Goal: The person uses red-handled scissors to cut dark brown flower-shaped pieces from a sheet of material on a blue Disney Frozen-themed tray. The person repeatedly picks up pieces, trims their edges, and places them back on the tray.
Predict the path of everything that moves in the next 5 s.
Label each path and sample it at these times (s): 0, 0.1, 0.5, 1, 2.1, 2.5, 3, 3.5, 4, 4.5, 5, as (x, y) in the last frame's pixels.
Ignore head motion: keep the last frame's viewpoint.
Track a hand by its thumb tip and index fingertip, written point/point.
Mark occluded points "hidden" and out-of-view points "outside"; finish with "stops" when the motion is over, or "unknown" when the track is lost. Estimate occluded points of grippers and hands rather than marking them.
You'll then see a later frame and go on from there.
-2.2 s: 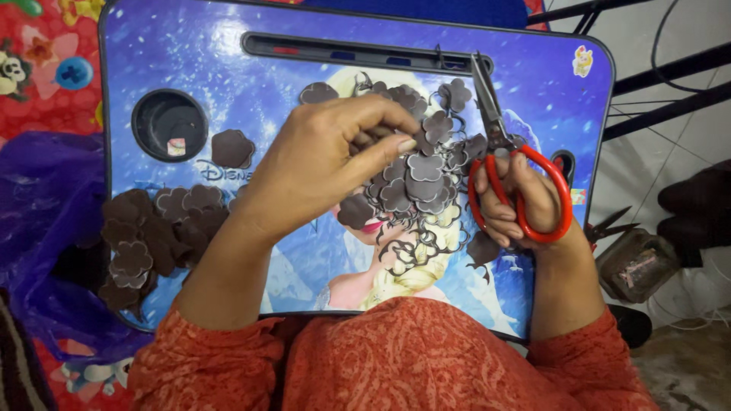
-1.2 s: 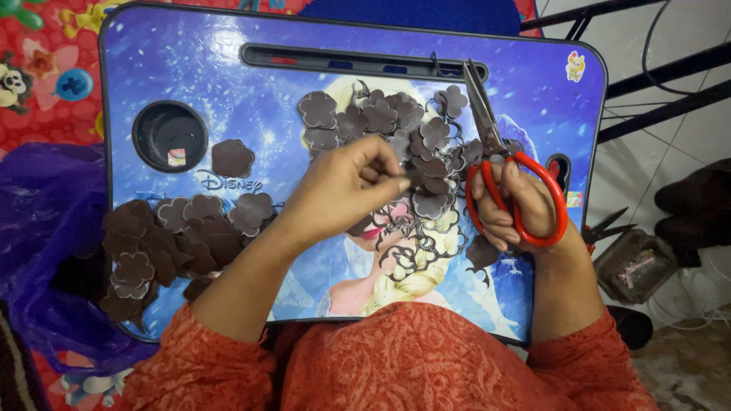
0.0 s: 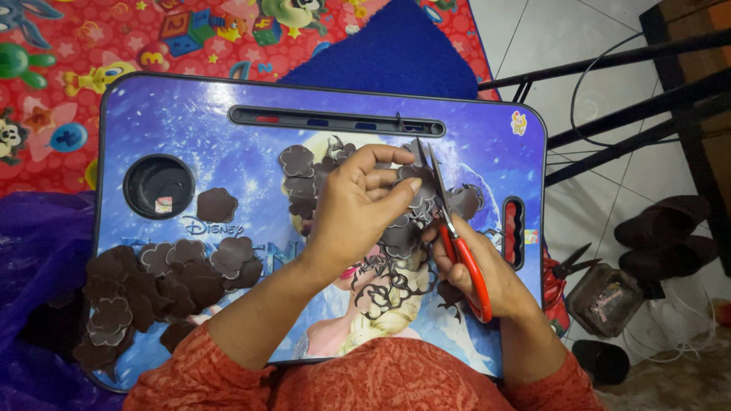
red-handled scissors: (452, 234) (450, 236) (449, 236) (447, 239) (443, 250) (440, 249) (438, 247) (437, 249) (433, 243) stops
dark brown flower-shaped piece: (416, 182) (414, 182) (412, 184) (412, 191) (405, 208) (401, 205) (398, 204) (392, 199) (392, 189) stops
left hand: (415, 185)/(412, 159) (413, 186)/(410, 161) (412, 188)/(409, 164) (409, 193)/(409, 171) (409, 214)/(401, 188) (406, 211)/(398, 182) (402, 211)/(398, 183) (391, 205)/(387, 176) (397, 200)/(381, 161) (399, 205)/(388, 171) (393, 200)/(386, 168)
right hand: (454, 274)/(424, 234) (455, 275)/(426, 234) (453, 273)/(427, 245) (467, 281)/(432, 262) (471, 277)/(415, 272) (472, 276)/(414, 272) (471, 276)/(419, 274) (468, 276)/(415, 276) (461, 270)/(412, 270) (463, 270)/(408, 266) (466, 270)/(414, 272)

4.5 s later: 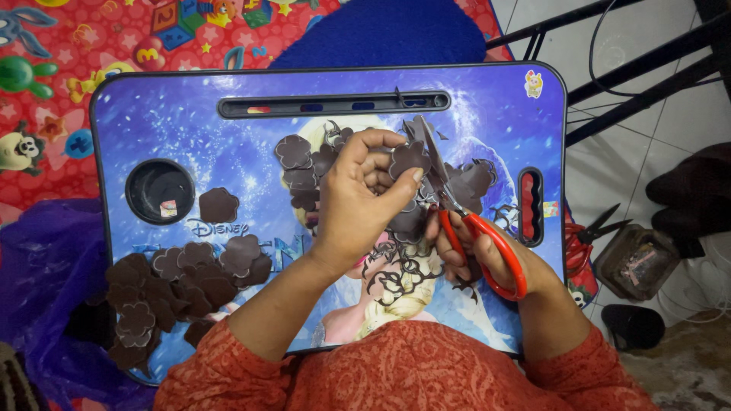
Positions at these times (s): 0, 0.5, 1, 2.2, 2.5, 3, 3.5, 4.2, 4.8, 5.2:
dark brown flower-shaped piece: (410, 162) (407, 161) (404, 157) (395, 156) (415, 161) (426, 168) (424, 170) (420, 173) stops
left hand: (417, 176)/(402, 141) (411, 172)/(400, 138) (403, 168)/(394, 137) (396, 157)/(389, 133) (415, 168)/(401, 146) (425, 176)/(413, 154) (425, 179)/(415, 157) (418, 175)/(413, 152) stops
right hand: (491, 238)/(432, 238) (495, 238)/(439, 243) (487, 239)/(437, 241) (477, 245)/(449, 254) (486, 236)/(436, 239) (490, 232)/(431, 237) (479, 242)/(441, 237) (486, 244)/(432, 236) (477, 256)/(430, 232) (479, 256)/(428, 230)

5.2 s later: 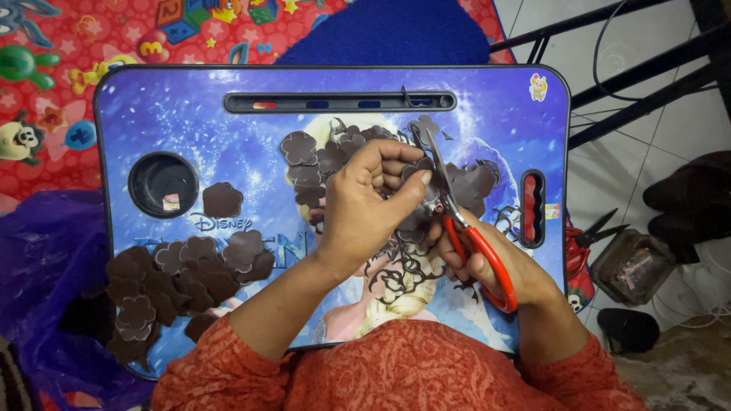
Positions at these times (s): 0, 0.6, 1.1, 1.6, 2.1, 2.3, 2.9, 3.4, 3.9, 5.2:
dark brown flower-shaped piece: (421, 177) (421, 174) (420, 173) (417, 172) (417, 174) (415, 173) (409, 173) (403, 169) (406, 167) (403, 160)
left hand: (425, 178)/(418, 157) (425, 174)/(418, 154) (422, 174)/(420, 155) (421, 172)/(414, 155) (421, 174)/(416, 154) (418, 174)/(410, 148) (413, 175)/(400, 147) (408, 172)/(395, 144) (416, 172)/(398, 140) (406, 170)/(390, 133)
right hand: (482, 263)/(430, 234) (473, 253)/(441, 235) (482, 253)/(448, 245) (482, 247)/(437, 240) (492, 244)/(440, 243) (495, 245)/(441, 246) (495, 247)/(453, 251) (494, 248)/(452, 252) (489, 249)/(436, 240) (488, 251)/(451, 250)

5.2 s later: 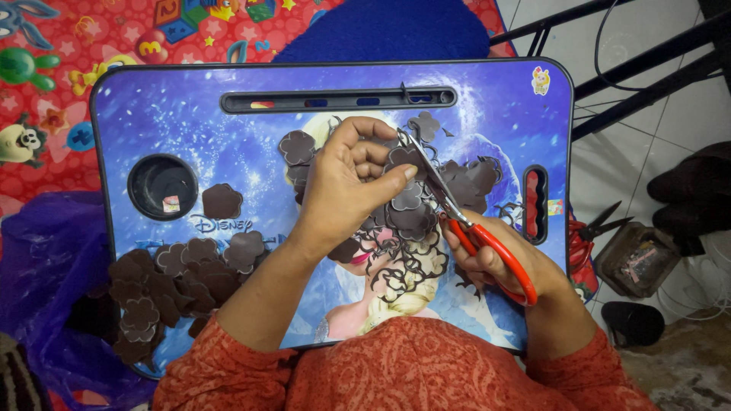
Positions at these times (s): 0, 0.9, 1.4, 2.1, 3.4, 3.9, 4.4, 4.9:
dark brown flower-shaped piece: (404, 163) (396, 160) (420, 162) (427, 168) (420, 175) (409, 171) (409, 164) (411, 175)
left hand: (407, 173)/(390, 136) (392, 152)/(374, 125) (417, 174)/(408, 140) (430, 179)/(421, 155) (418, 175)/(412, 155) (407, 173)/(398, 146) (410, 167)/(394, 141) (418, 180)/(406, 155)
right hand: (491, 254)/(454, 252) (480, 256)/(459, 256) (494, 244)/(441, 238) (491, 248)/(451, 243) (493, 250)/(452, 244) (493, 251)/(459, 250) (484, 250)/(450, 246) (481, 255)/(437, 236)

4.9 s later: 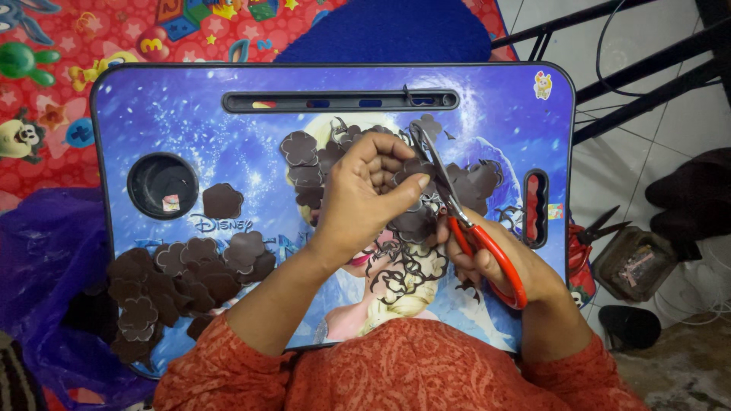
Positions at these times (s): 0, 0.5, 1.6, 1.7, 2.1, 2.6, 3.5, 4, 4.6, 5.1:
dark brown flower-shaped piece: (416, 176) (410, 170) (407, 156) (408, 158) (411, 168) (408, 165) (420, 163) (434, 169) (432, 169) (429, 177)
left hand: (423, 181)/(411, 157) (415, 176)/(404, 146) (407, 165)/(391, 129) (410, 166)/(392, 133) (416, 176)/(399, 139) (409, 172)/(392, 132) (417, 172)/(402, 135) (426, 170)/(419, 165) (426, 169)/(419, 164) (429, 179)/(423, 158)
right hand: (485, 258)/(440, 237) (492, 256)/(452, 249) (483, 257)/(455, 251) (482, 257)/(451, 247) (483, 264)/(440, 241) (482, 260)/(457, 251) (487, 248)/(438, 239) (491, 248)/(436, 237) (486, 251)/(450, 241) (493, 245)/(436, 238)

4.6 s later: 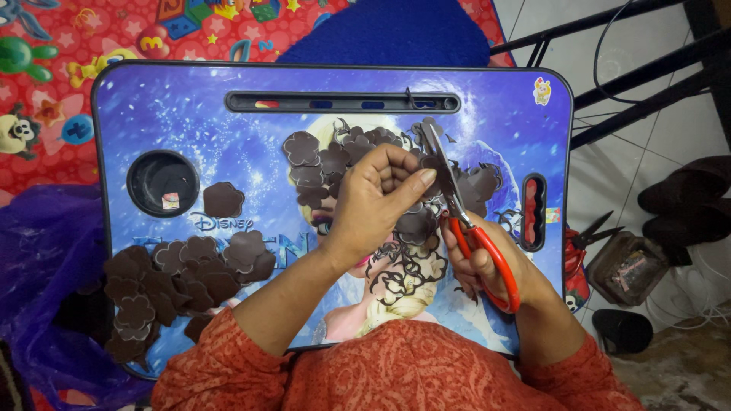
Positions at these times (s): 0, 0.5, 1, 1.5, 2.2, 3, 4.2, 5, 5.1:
dark brown flower-shaped piece: (433, 175) (429, 182) (425, 184) (421, 183) (410, 176) (405, 173) (406, 169) (404, 164) (404, 163)
left hand: (427, 175)/(420, 169) (430, 184)/(424, 164) (426, 186)/(421, 164) (421, 185)/(415, 159) (409, 173)/(402, 145) (418, 176)/(399, 147) (409, 179)/(390, 152) (404, 169)/(379, 140) (403, 168)/(378, 137)
right hand: (486, 257)/(450, 246) (493, 251)/(436, 243) (499, 252)/(445, 250) (499, 254)/(449, 251) (496, 255)/(457, 257) (488, 253)/(439, 247) (492, 258)/(454, 259) stops

